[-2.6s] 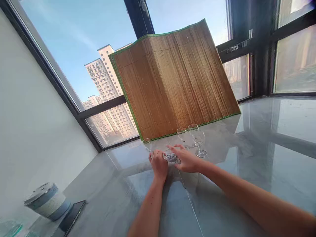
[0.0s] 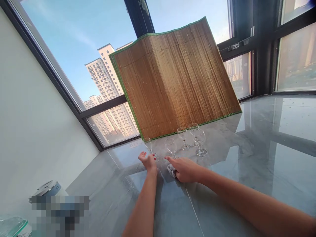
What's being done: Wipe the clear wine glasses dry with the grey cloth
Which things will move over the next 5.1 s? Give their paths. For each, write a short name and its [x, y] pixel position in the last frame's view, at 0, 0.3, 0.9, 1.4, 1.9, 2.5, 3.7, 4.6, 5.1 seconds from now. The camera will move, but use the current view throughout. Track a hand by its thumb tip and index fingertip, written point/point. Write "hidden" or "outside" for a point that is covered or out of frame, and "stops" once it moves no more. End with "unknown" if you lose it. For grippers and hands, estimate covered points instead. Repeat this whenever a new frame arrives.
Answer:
grey cloth: [172, 170] [173, 168] [180, 161] [170, 154] [174, 144] [171, 153] [172, 153] [178, 152] [177, 154]
clear wine glass: [172, 148] [172, 148] [187, 144] stops
clear wine glass: [149, 146] [149, 145] [154, 147] [157, 149] [161, 150] [160, 151] [163, 151] stops
left hand: [152, 155]/[144, 152] [157, 153]/[149, 149] [162, 154]/[157, 150] unknown
right hand: [177, 171]/[165, 158] [179, 168]/[171, 161] [185, 162]/[180, 153] [176, 158]/[167, 142] [181, 148]/[172, 133] [171, 157]/[167, 141] [172, 148]/[169, 140] [174, 143]/[171, 138] [172, 144]/[169, 137]

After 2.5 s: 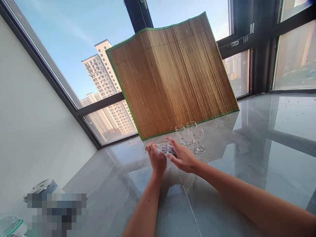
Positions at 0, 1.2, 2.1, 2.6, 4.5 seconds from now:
grey cloth: [169, 151] [171, 151] [176, 149] [175, 152] [163, 162]
clear wine glass: [158, 149] [161, 149] [161, 147] [161, 147] [185, 150]
left hand: [159, 155]/[159, 147] [161, 152]/[161, 148] [160, 151]/[158, 146] [158, 150]/[156, 144] [175, 160]/[173, 145]
right hand: [170, 154]/[165, 139] [171, 146]/[167, 137] [172, 141]/[169, 136] [170, 142]/[167, 135] [170, 166]/[162, 146]

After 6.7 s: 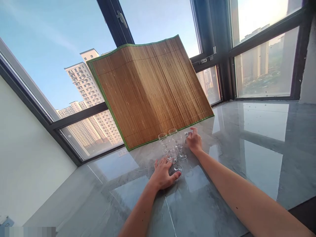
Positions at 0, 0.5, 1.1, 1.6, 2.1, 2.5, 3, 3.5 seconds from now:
clear wine glass: [167, 149] [163, 148] [133, 156] [130, 157] stops
clear wine glass: [173, 159] [166, 158] [127, 162] stops
clear wine glass: [180, 144] [180, 144] [180, 144] [180, 144] [180, 144] [180, 144] [180, 144] [172, 144]
left hand: [180, 173]/[177, 160] [175, 169]/[174, 158] [139, 172]/[143, 163] [135, 173]/[138, 164] [131, 174]/[132, 170] [155, 176]/[156, 180] [185, 153]/[176, 152] [176, 151]/[173, 147]

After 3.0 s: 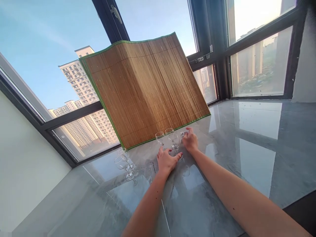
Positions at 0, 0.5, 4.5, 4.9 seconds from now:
grey cloth: [185, 135] [185, 135] [170, 156] [168, 162]
clear wine glass: [160, 140] [160, 140] [160, 145] [155, 151]
clear wine glass: [170, 136] [170, 137] hidden [134, 153]
clear wine glass: [174, 142] [169, 144] hidden [137, 162]
left hand: [181, 153]/[173, 151] [173, 151]/[170, 146] unknown
right hand: [187, 133]/[187, 129] [187, 133]/[186, 129] [166, 154]/[161, 153] [162, 159]/[157, 159]

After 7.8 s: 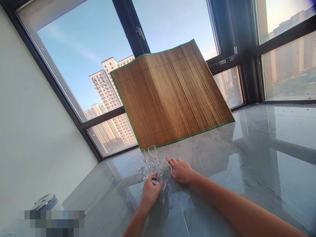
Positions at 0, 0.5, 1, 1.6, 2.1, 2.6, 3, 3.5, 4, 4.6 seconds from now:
grey cloth: hidden [172, 167] [176, 161] [180, 153] [176, 152] [181, 147] [178, 154] [180, 151] [178, 161] [176, 160]
clear wine glass: [157, 171] [157, 173] [157, 175] [164, 166] [166, 154] [175, 156] [175, 157] [174, 157] [167, 154] [168, 153]
left hand: [161, 181]/[158, 174] [159, 183]/[159, 180] [149, 192]/[150, 191] [170, 173]/[171, 173] [167, 162]/[171, 163] [172, 167]/[174, 165] [172, 168]/[175, 168] [176, 166]/[179, 168] [171, 166]/[172, 160] [178, 173]/[170, 158]
right hand: [171, 172]/[166, 158] [179, 171]/[167, 155] [190, 157]/[185, 144] [183, 155]/[181, 141] [173, 154]/[174, 142] [181, 148]/[178, 141] [179, 154]/[173, 148] [177, 150]/[176, 143] [173, 157]/[173, 151] [171, 162]/[173, 153]

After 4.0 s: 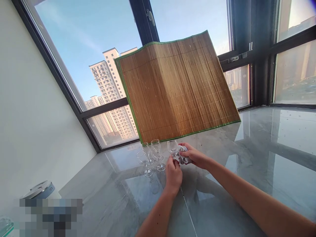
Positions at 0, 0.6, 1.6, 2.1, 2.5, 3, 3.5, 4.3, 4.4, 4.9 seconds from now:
grey cloth: [183, 156] [181, 156] [194, 142] [201, 136] [173, 157] [182, 145] [182, 160] [178, 161] [177, 161] [178, 158]
clear wine glass: [173, 148] [174, 147] [190, 139] stops
clear wine glass: [157, 155] [157, 155] [157, 155] [159, 155] [165, 154] [172, 153] [172, 156] [171, 154] stops
left hand: [175, 161]/[176, 155] [183, 169]/[174, 153] [164, 161]/[154, 159] [167, 160]/[160, 156] unknown
right hand: [179, 152]/[178, 146] [176, 157]/[178, 148] [192, 145]/[195, 139] [198, 136]/[205, 131] [174, 160]/[169, 149] [182, 147]/[179, 139] [181, 157]/[173, 149] [175, 161]/[172, 149] stops

